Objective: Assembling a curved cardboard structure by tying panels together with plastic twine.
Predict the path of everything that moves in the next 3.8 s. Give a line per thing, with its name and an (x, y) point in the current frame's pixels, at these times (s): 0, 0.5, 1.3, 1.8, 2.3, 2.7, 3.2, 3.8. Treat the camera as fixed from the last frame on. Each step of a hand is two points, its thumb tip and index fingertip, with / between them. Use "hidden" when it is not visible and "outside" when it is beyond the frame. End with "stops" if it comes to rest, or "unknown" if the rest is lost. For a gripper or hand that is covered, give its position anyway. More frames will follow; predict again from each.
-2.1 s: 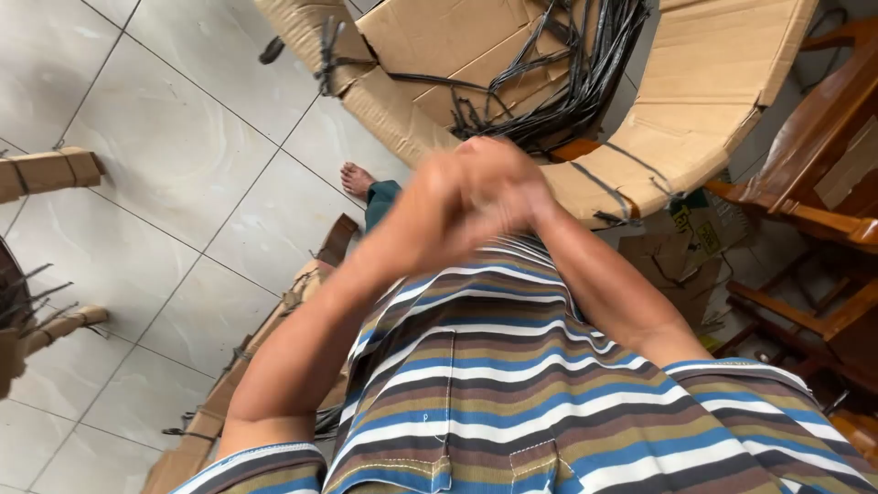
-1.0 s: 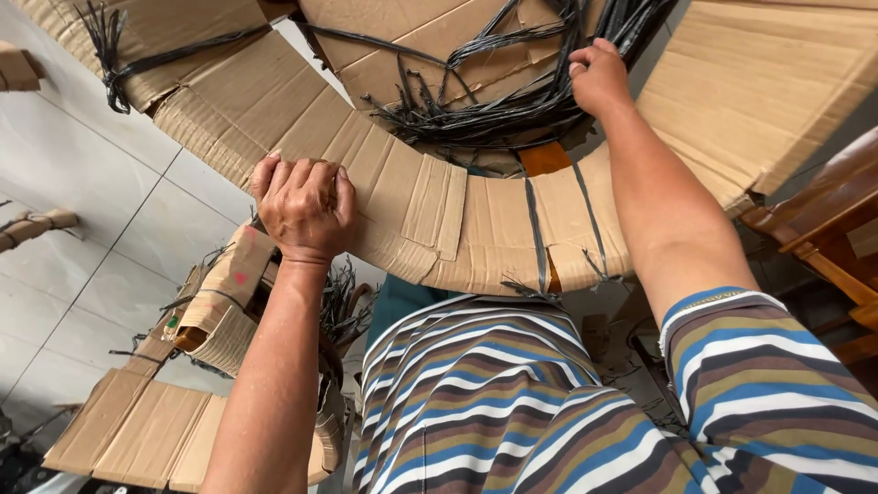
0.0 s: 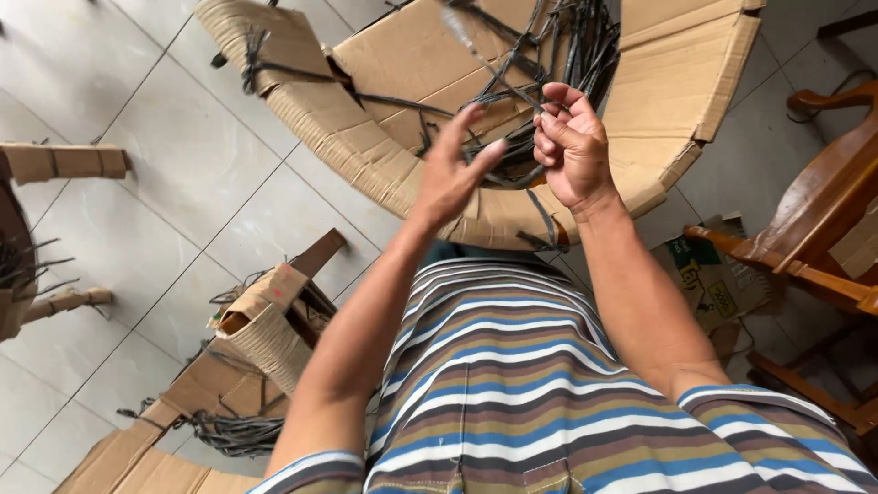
dark plastic twine strand: (524, 93) (464, 160) (467, 156) (579, 157) (608, 171) (560, 205) (536, 213) (528, 102)
left hand: (501, 146)/(480, 104) (423, 129)/(454, 132) (439, 213)/(465, 173) (458, 221)/(444, 253) (555, 209)/(550, 230) (518, 226)/(521, 237) (491, 243)/(496, 249) (419, 259)/(429, 262)
right hand: (543, 119)/(549, 91) (508, 170)/(510, 154) (504, 165)/(505, 146) (714, 42)/(724, 26) (623, 111)/(613, 77) (569, 202)/(565, 210) (550, 207)/(552, 212) (540, 101)/(539, 108)

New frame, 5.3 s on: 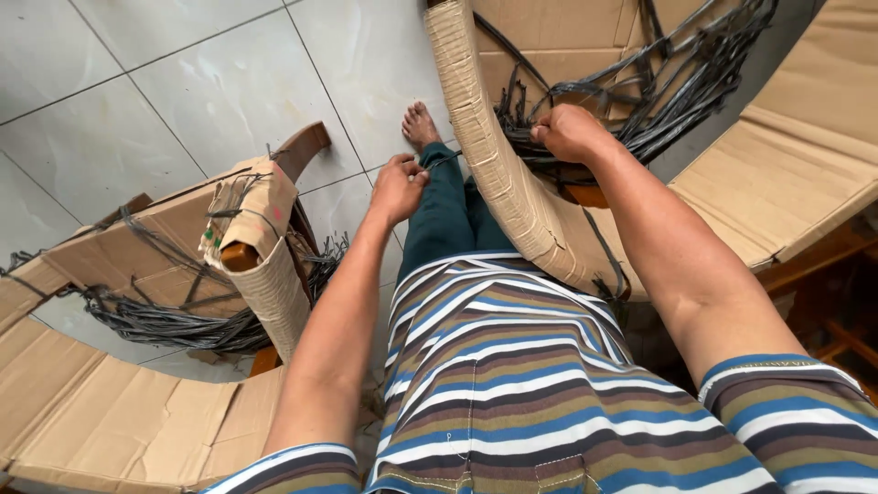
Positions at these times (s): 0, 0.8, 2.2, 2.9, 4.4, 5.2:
dark plastic twine strand: (524, 130) (552, 188) (528, 209) (547, 208) (544, 184) (503, 191)
left hand: (428, 171)/(426, 174) (469, 229)/(478, 237) (531, 211)/(538, 193) (535, 221)/(537, 213) (517, 191)/(515, 189) (497, 165)/(494, 178)
right hand: (533, 130)/(533, 139) (584, 172)/(578, 183) (535, 225)/(544, 226) (579, 190)/(554, 174) (598, 170)/(590, 156) (511, 208)/(517, 194)

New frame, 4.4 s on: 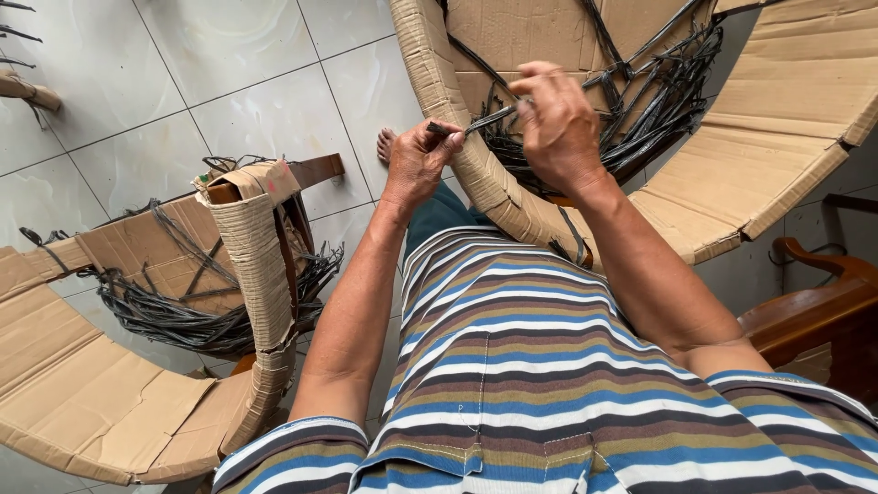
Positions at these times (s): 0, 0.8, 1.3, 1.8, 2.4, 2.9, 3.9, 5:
dark plastic twine strand: (483, 122) (453, 138) (447, 135) (452, 132) (452, 143) (451, 141) (458, 142) (474, 128)
left hand: (462, 134)/(462, 135) (448, 117)/(448, 133) (440, 110)/(441, 125) (447, 117)/(436, 102) (465, 169)/(446, 153) (455, 153)/(447, 159) (427, 166)/(429, 172) (471, 141)/(471, 135)
right hand: (525, 103)/(516, 89) (457, 150)/(461, 135) (455, 143)/(450, 143) (456, 147)/(455, 144) (457, 144)/(452, 153) (458, 141)/(455, 145) (487, 121)/(494, 130) (485, 124)/(497, 141)

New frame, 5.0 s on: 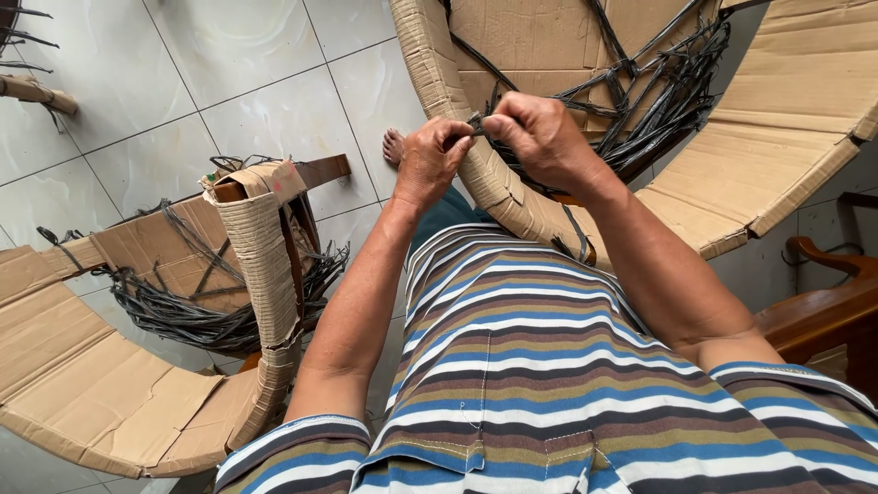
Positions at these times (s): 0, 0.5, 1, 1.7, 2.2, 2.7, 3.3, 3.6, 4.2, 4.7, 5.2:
dark plastic twine strand: (475, 125) (454, 119) (448, 116) (446, 117) (448, 116) (451, 119) (448, 127) (449, 129) (445, 130) (449, 130) (453, 135)
left hand: (472, 138)/(472, 132) (465, 130)/(462, 136) (449, 123)/(444, 113) (449, 125)/(452, 120) (452, 135)/(434, 101) (456, 143)/(440, 102) (448, 141)/(439, 105) (445, 137)/(445, 115) (462, 142)/(449, 136) (460, 136)/(452, 138) (458, 140)/(451, 145)
right hand: (484, 120)/(497, 137) (464, 119)/(458, 120) (465, 126)/(463, 129) (460, 127)/(458, 126) (459, 122)/(456, 121) (459, 122)/(453, 118) (455, 131)/(452, 130) (457, 132)/(457, 134) (458, 132)/(457, 138) (459, 131)/(458, 137) (459, 124)/(461, 129)

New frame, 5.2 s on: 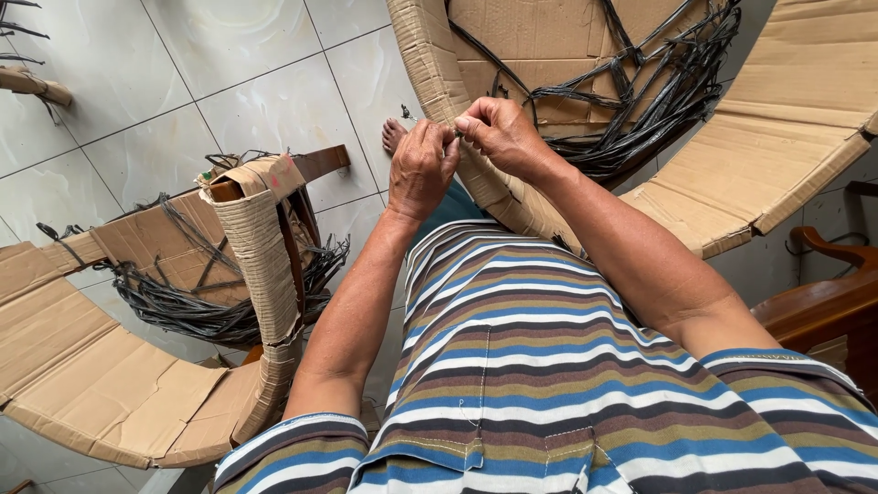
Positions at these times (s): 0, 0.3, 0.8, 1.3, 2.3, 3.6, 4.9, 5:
left hand: (456, 137)/(449, 142) (446, 147)/(441, 150) (443, 152)/(437, 155) (495, 182)/(484, 157) (418, 315)/(408, 306) (527, 247)/(492, 243) (515, 209)/(474, 220) (517, 209)/(476, 220)
right hand: (457, 120)/(460, 125) (460, 110)/(470, 119) (471, 107)/(475, 117) (497, 170)/(502, 175) (618, 166)/(620, 146) (653, 211)/(644, 195) (555, 188)/(555, 186) (564, 188)/(562, 188)

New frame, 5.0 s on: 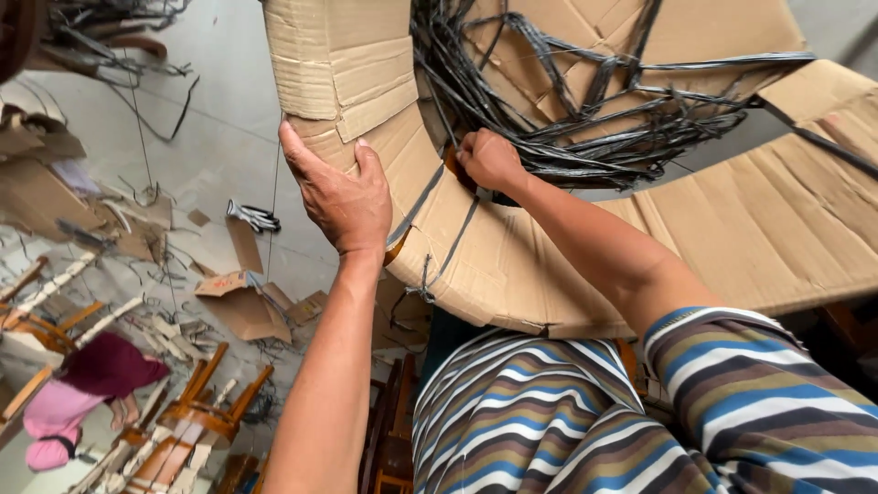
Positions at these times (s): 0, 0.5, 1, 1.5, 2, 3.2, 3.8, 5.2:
dark plastic twine strand: (454, 143) (532, 228) (684, 365) (556, 372) (581, 380) (720, 385) (657, 253) (630, 214)
left hand: (358, 149)/(286, 124) (363, 142)/(290, 115) (574, 337)/(567, 267) (522, 318)/(543, 317) (523, 336)/(533, 327) (715, 311)/(682, 272) (669, 226)/(632, 214) (654, 239)/(628, 231)
right hand: (460, 155)/(460, 153) (536, 232)/(533, 228) (680, 374)/(668, 373) (594, 408)/(580, 409) (629, 409)/(612, 408) (715, 407)/(705, 396) (622, 283)/(621, 271) (632, 292)/(620, 283)

